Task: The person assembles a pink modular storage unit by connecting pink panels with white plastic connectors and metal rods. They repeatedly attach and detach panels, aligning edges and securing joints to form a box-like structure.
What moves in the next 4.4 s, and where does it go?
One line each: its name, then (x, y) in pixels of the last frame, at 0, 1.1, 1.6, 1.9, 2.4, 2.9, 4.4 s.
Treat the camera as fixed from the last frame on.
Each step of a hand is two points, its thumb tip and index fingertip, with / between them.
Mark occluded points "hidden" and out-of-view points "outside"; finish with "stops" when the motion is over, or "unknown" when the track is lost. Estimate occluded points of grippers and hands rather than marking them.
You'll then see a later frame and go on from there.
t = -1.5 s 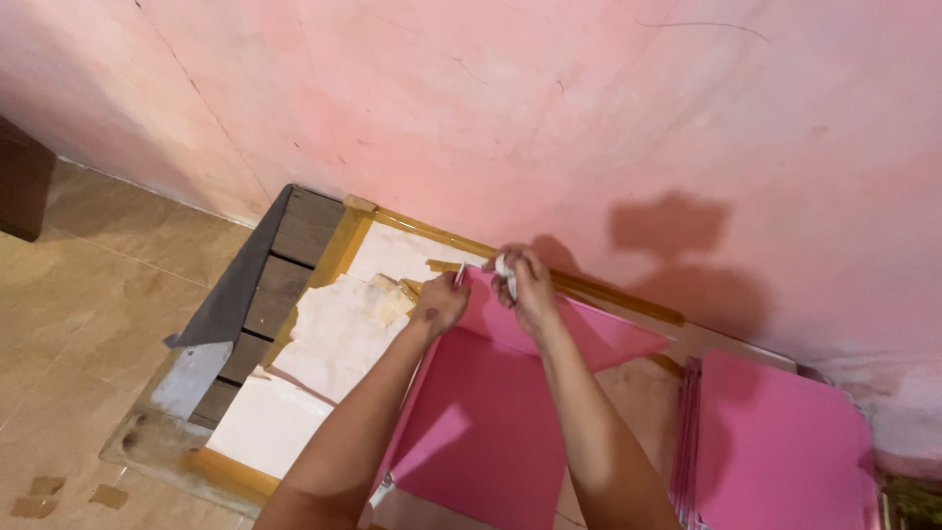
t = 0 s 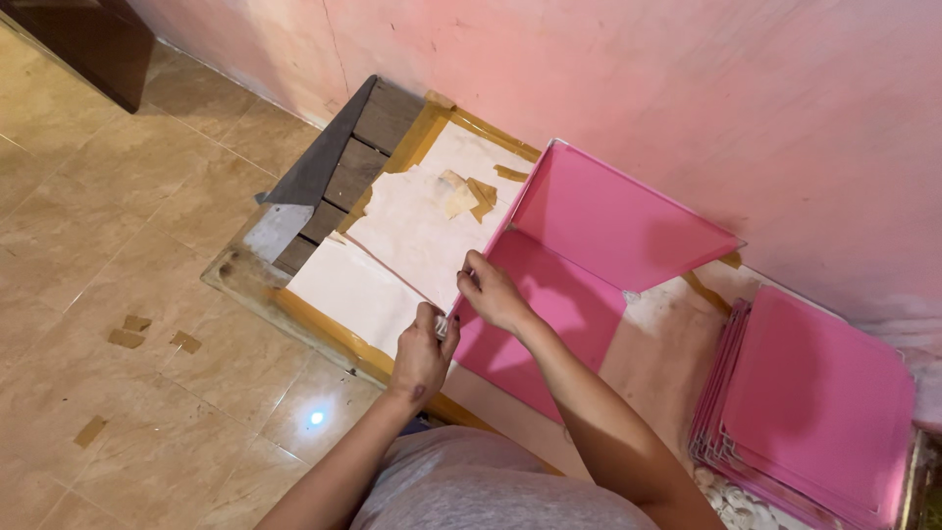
pink square panel: (483, 265) (512, 236) stops
white round plastic connector: hidden (515, 303) (619, 372) hidden hidden hidden hidden
white round plastic connector: (442, 325) (504, 285) (622, 353) (675, 421) hidden hidden hidden
left hand: (456, 318)/(439, 320) (509, 294)/(520, 267) (625, 368)/(637, 330) (667, 443)/(691, 405) (652, 491)/(671, 469) (635, 470)/(648, 443) (542, 381)/(541, 371)
right hand: (460, 276)/(468, 275) (515, 267)/(495, 268) (636, 335)/(614, 330) (688, 406)/(671, 403) (675, 472)/(664, 473) (666, 487)/(662, 482) (562, 437)/(575, 422)

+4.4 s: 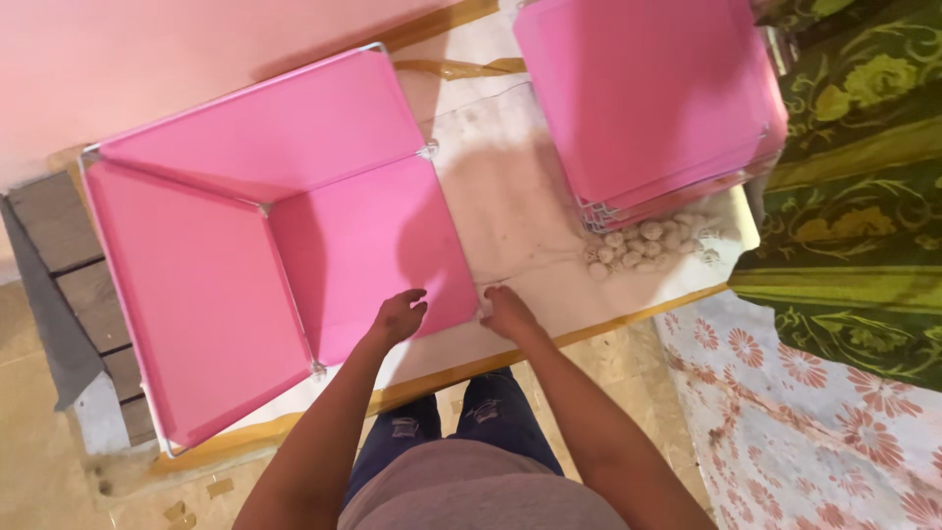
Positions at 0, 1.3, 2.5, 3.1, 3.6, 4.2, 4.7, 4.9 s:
pink square panel: (199, 294) (199, 294) (211, 235) (227, 186) (206, 173) (232, 163) (233, 166) (238, 171)
pink square panel: (280, 135) (280, 135) (358, 202) (384, 254) (315, 265) stops
pink square panel: (371, 258) (366, 270) (368, 306) (379, 309) (357, 303) (367, 305) (370, 306) (379, 307)
white round plastic connector: (318, 371) (318, 371) (239, 354) (200, 254) (221, 242) hidden hidden hidden
white round plastic connector: (265, 209) (265, 209) (301, 285) hidden hidden hidden hidden hidden
white round plastic connector: (428, 149) (428, 149) (486, 238) hidden hidden hidden hidden hidden
left hand: (424, 304)/(422, 291) (444, 303)/(453, 269) (464, 314)/(466, 299) (396, 291)/(380, 248) (208, 263)/(176, 263) (237, 259)/(218, 262) (242, 263)/(221, 265) (240, 270)/(233, 271)
right hand: (485, 322)/(487, 298) (492, 314)/(493, 297) (503, 292)/(489, 283) (455, 288)/(436, 280) (380, 278)/(355, 270) (359, 283)/(342, 271) (360, 280)/(353, 276) (307, 305)/(315, 290)

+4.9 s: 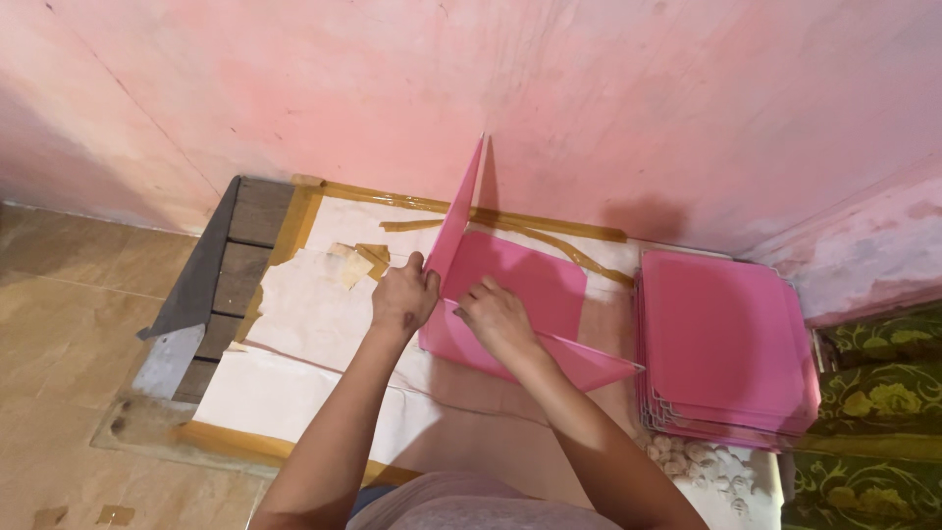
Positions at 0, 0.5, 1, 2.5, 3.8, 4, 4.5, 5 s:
pink square panel: (456, 221) (457, 221) (445, 220) (455, 227) (449, 252) (442, 253) (431, 238) (429, 233)
pink square panel: (525, 280) (525, 280) (525, 280) (525, 280) (473, 288) hidden hidden hidden
pink square panel: (500, 346) (509, 348) (510, 345) (512, 346) (603, 274) (593, 241) (548, 202) (536, 202)
white round plastic connector: hidden hidden hidden hidden (449, 380) (451, 354) (454, 331) (454, 329)
white round plastic connector: hidden hidden hidden hidden hidden (642, 374) (655, 304) (652, 299)
left hand: (431, 272)/(420, 272) (432, 266)/(421, 269) (418, 261)/(409, 266) (418, 323)/(422, 298) (469, 316)/(465, 330) (475, 284)/(473, 298) (448, 258)/(451, 268) (451, 298)/(443, 307)
right hand: (460, 315)/(469, 310) (449, 301)/(463, 305) (446, 303)/(432, 277) (444, 305)/(435, 293) (522, 233)/(510, 213) (495, 283)/(497, 262) (485, 334)/(456, 287) (471, 327)/(467, 273)

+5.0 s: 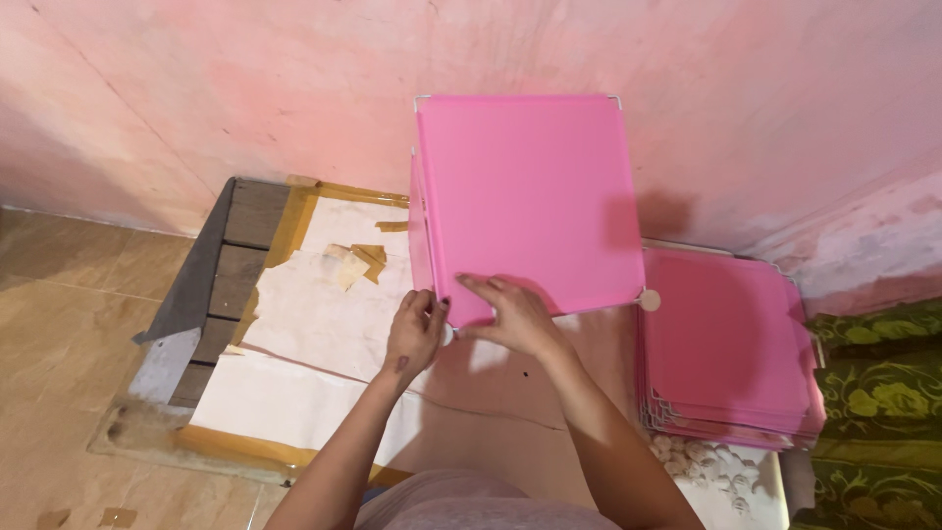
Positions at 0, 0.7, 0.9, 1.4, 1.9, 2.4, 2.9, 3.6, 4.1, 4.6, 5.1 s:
pink square panel: (421, 236) (419, 330) (420, 333) (410, 265) (420, 219) stops
pink square panel: hidden (514, 312) (519, 320) (512, 346) (538, 345) (538, 345) (538, 345) (538, 345) (538, 345) (524, 331) (532, 329)
pink square panel: (530, 203) (506, 205) (510, 214) (505, 233) (508, 236) (502, 237) (500, 238) (491, 238) stops
white round plastic connector: (446, 334) (412, 318) stops
white round plastic connector: (649, 300) (623, 298) (623, 304) (621, 321) (621, 325) (617, 322) (617, 323) (609, 329) (604, 332) stops
left hand: (444, 301)/(437, 311) (410, 277)/(401, 298) (404, 278)/(401, 294) (406, 279)/(388, 285) (557, 336)/(566, 296) (551, 335)/(570, 304) (551, 337)/(570, 305) (623, 313)/(617, 308) (629, 302)/(602, 307) stops
right hand: (465, 331)/(460, 276) (607, 287)/(623, 284) (613, 299)/(626, 303) (629, 318)/(626, 306) (607, 318)/(628, 319) (606, 315)/(618, 317) (604, 317)/(616, 319) (616, 321)/(616, 304) (615, 319)/(601, 326) (612, 319)/(603, 331) (622, 323)/(603, 330)

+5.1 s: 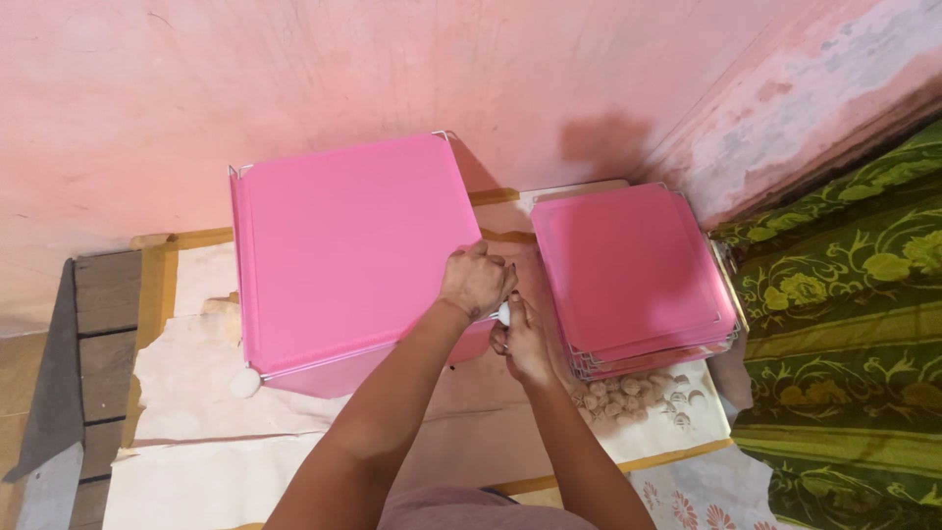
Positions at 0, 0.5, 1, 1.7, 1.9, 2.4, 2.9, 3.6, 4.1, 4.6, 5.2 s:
pink square panel: (238, 265) (238, 265) (238, 265) (238, 265) (238, 265) (238, 265) (238, 265) (238, 265) (209, 328) (225, 321) (237, 321)
pink square panel: (368, 368) (363, 372) (377, 377) (373, 372) (371, 374) (368, 374) (372, 370) (370, 381) (382, 373) (387, 375) (432, 344)
pink square panel: (359, 247) (358, 252) (328, 251) (348, 262) stops
white round plastic connector: (244, 383) (244, 383) (244, 383) (244, 383) (244, 383) (244, 383) (244, 383) (244, 383) (246, 345) (272, 334) (288, 367)
white round plastic connector: (503, 314) (504, 314) (500, 324) (501, 321) (501, 320) hidden hidden (489, 351) hidden hidden hidden
left hand: (513, 275)/(496, 284) (512, 274)/(490, 287) (492, 269)/(473, 274) (489, 330)/(485, 321) (488, 337)/(467, 330) (482, 335)/(463, 331) (482, 335)/(463, 331) (432, 331)/(412, 333) (268, 341)/(249, 338) (254, 333)/(285, 335) (280, 350)/(295, 353)
right hand: (515, 295)/(501, 308) (513, 297)/(500, 310) (508, 310)/(494, 326) (500, 305)/(498, 306) (485, 316)/(501, 306) (491, 315)/(496, 311) (510, 304)/(505, 317) (476, 336)/(472, 318) (401, 342)/(400, 326) (393, 327)/(392, 321) (383, 304)/(395, 304)

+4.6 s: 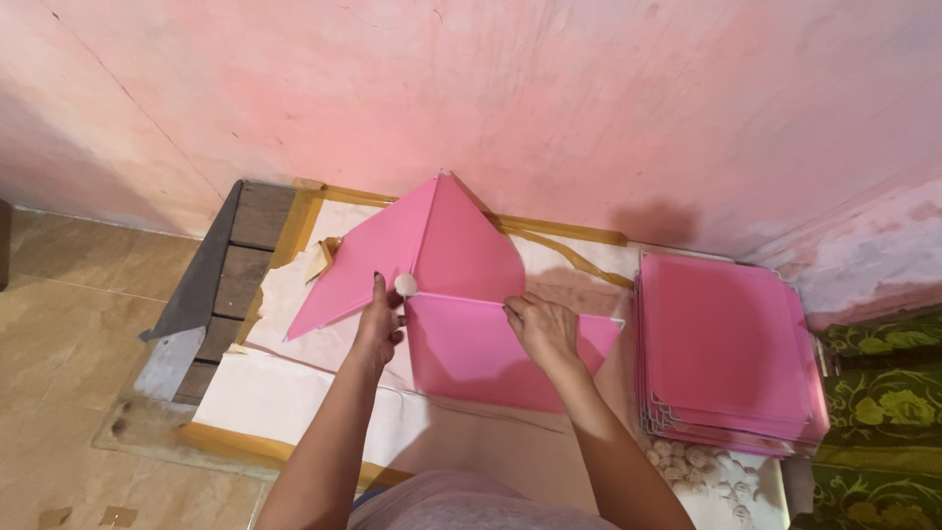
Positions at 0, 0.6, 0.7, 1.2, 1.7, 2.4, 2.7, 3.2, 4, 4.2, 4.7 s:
pink square panel: (497, 350) (548, 336) (546, 332) (503, 339) (495, 338) (497, 330) stops
white round plastic connector: (405, 284) (400, 319) (400, 330) (404, 342) stops
left hand: (382, 281)/(402, 292) (389, 304)/(401, 312) (391, 310)/(400, 322) (401, 326)/(408, 330) (399, 335)/(408, 343) (405, 344)/(441, 361) (489, 334)/(519, 350) (609, 425)/(609, 429) (641, 440)/(633, 443) (631, 447)/(624, 453) (521, 352)/(528, 341)
right hand: (509, 312)/(509, 307) (513, 288)/(523, 292) (518, 283)/(524, 286) (514, 297)/(513, 294) (505, 288)/(501, 285) (499, 353)/(496, 356) (511, 358)/(508, 348) (610, 416)/(596, 417) (647, 463)/(646, 460) (649, 467)/(645, 466) (561, 398)/(562, 396)

